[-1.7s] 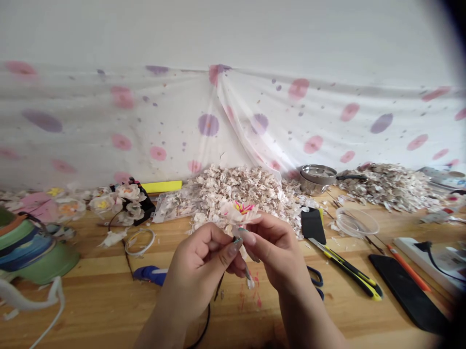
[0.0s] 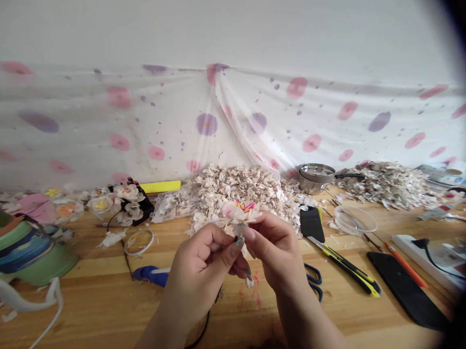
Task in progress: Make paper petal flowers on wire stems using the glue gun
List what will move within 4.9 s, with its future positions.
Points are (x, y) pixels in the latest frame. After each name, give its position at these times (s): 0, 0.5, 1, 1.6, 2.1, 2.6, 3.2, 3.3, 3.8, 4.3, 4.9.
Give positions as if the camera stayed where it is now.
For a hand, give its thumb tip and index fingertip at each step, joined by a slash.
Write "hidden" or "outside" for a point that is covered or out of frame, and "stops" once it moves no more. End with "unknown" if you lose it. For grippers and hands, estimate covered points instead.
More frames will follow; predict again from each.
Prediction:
pale flower with pink and yellow stamens on a stem: (240, 215) (239, 215) (232, 237) (239, 245) (241, 240) (239, 245) (231, 221) (230, 223) (238, 230) (249, 247) (248, 247)
left hand: (246, 239)/(236, 256) (244, 238)/(235, 253) (226, 238)/(234, 241) (226, 235)/(245, 235) (231, 235)/(244, 240) (232, 236)/(226, 241) (230, 229)/(221, 232) (231, 230)/(220, 234) (241, 228)/(227, 235) (247, 253)/(247, 244) (247, 253)/(246, 244)
right hand: (241, 229)/(241, 233) (241, 232)/(239, 230) (262, 216)/(257, 214) (284, 215)/(288, 236) (277, 206)/(266, 215) (276, 208)/(272, 198) (254, 210)/(250, 209) (247, 215)/(245, 217) (231, 231)/(226, 237) (236, 255)/(237, 251) (243, 258)/(242, 267)

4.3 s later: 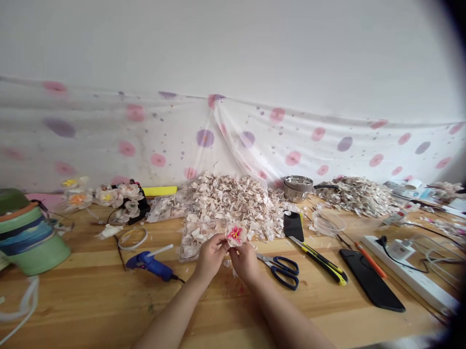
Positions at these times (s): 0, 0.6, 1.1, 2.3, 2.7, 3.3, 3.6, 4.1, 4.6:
pale flower with pink and yellow stamens on a stem: (235, 237) (234, 236) (231, 223) (184, 256) (161, 272) (178, 245) (208, 232) (205, 240) (207, 242)
blue hot glue gun: (151, 265) (151, 265) (151, 265) (151, 265) (151, 265) (215, 251) (254, 243) (237, 265) (235, 267)
left hand: (233, 239)/(234, 234) (233, 241)/(233, 235) (232, 241)/(233, 238) (190, 308)/(193, 318) (157, 338)/(163, 348) (181, 285)/(183, 298) (213, 251)/(210, 263) (208, 255)/(208, 269) (210, 259)/(208, 274)
right hand: (224, 245)/(225, 242) (230, 246)/(229, 254) (228, 251)/(230, 261) unknown

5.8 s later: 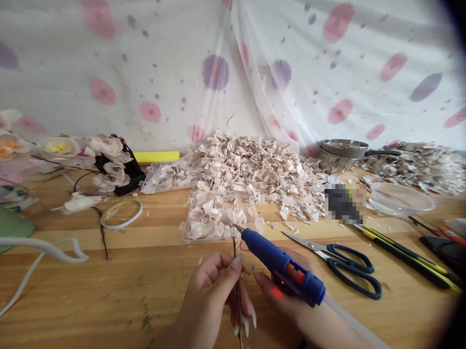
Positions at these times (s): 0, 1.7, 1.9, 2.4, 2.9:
pale flower with pink and yellow stamens on a stem: (233, 226) hidden hidden hidden (296, 277)
blue hot glue gun: (282, 266) hidden (134, 270) (106, 298) (147, 242)

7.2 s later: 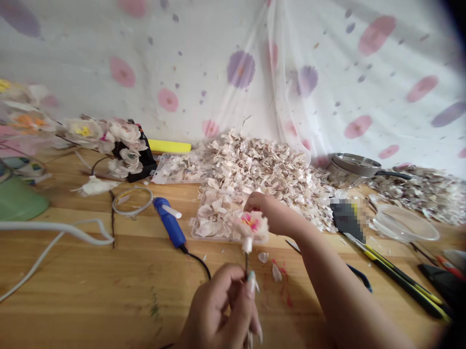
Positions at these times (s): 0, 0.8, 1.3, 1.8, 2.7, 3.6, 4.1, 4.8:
pale flower with pink and yellow stamens on a stem: (250, 231) (233, 215) (236, 217) (236, 219) (238, 220) stops
single pale petal: hidden (254, 208) (249, 209) (240, 216) (241, 212) (242, 219) stops
left hand: (247, 269)/(251, 285) (247, 252)/(244, 267) (248, 252)/(244, 276) (250, 253)/(245, 278) (250, 258)/(243, 286) (248, 258)/(241, 283) (250, 260)/(241, 285) (252, 260)/(243, 287)
right hand: (249, 219)/(246, 221) (262, 206)/(269, 212) (258, 205)/(263, 212) (251, 214)/(253, 219) (251, 207)/(251, 212) (251, 219)/(241, 224) (251, 221)/(240, 227) (253, 225)/(242, 232)

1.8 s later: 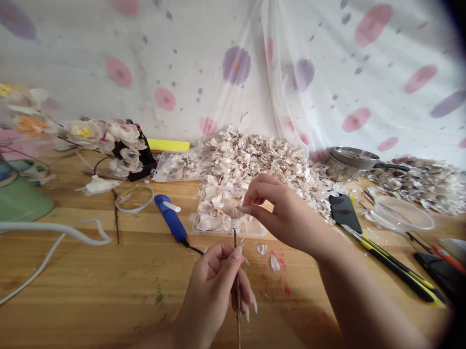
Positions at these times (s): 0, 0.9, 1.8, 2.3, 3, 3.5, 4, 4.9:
left hand: (247, 243)/(243, 266) (247, 247)/(241, 274) (245, 248)/(239, 271) (247, 249)/(240, 272) (249, 250)/(241, 274) (254, 255)/(240, 280) (247, 246)/(240, 270) (249, 251)/(241, 277)
right hand: (248, 207)/(249, 212) (248, 201)/(248, 205) (247, 211)/(238, 217) (247, 213)/(238, 219) (250, 217)/(239, 224) (246, 218)/(240, 229) (251, 218)/(241, 225) (247, 220)/(240, 232)

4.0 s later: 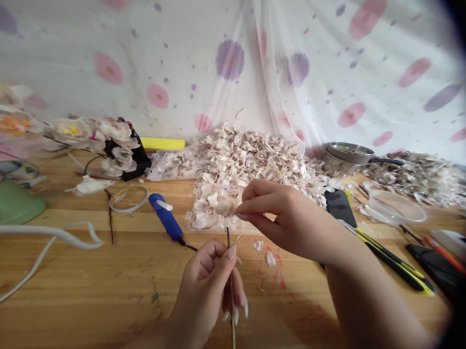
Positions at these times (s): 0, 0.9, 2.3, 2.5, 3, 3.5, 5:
pale flower with pink and yellow stamens on a stem: (227, 211) (227, 214) (240, 229) (244, 245) (235, 255) (239, 219) (250, 213)
left hand: (241, 243)/(234, 266) (243, 248)/(236, 273) (241, 275)/(247, 288) (239, 277)/(248, 282) (236, 278)/(247, 288) (251, 264)/(243, 283) (252, 257)/(246, 277)
right hand: (245, 214)/(235, 222) (241, 217)/(234, 229) (306, 245)/(313, 255) (319, 238)/(328, 247) (318, 213)/(330, 220) (309, 215)/(301, 213) (317, 256)/(258, 226)

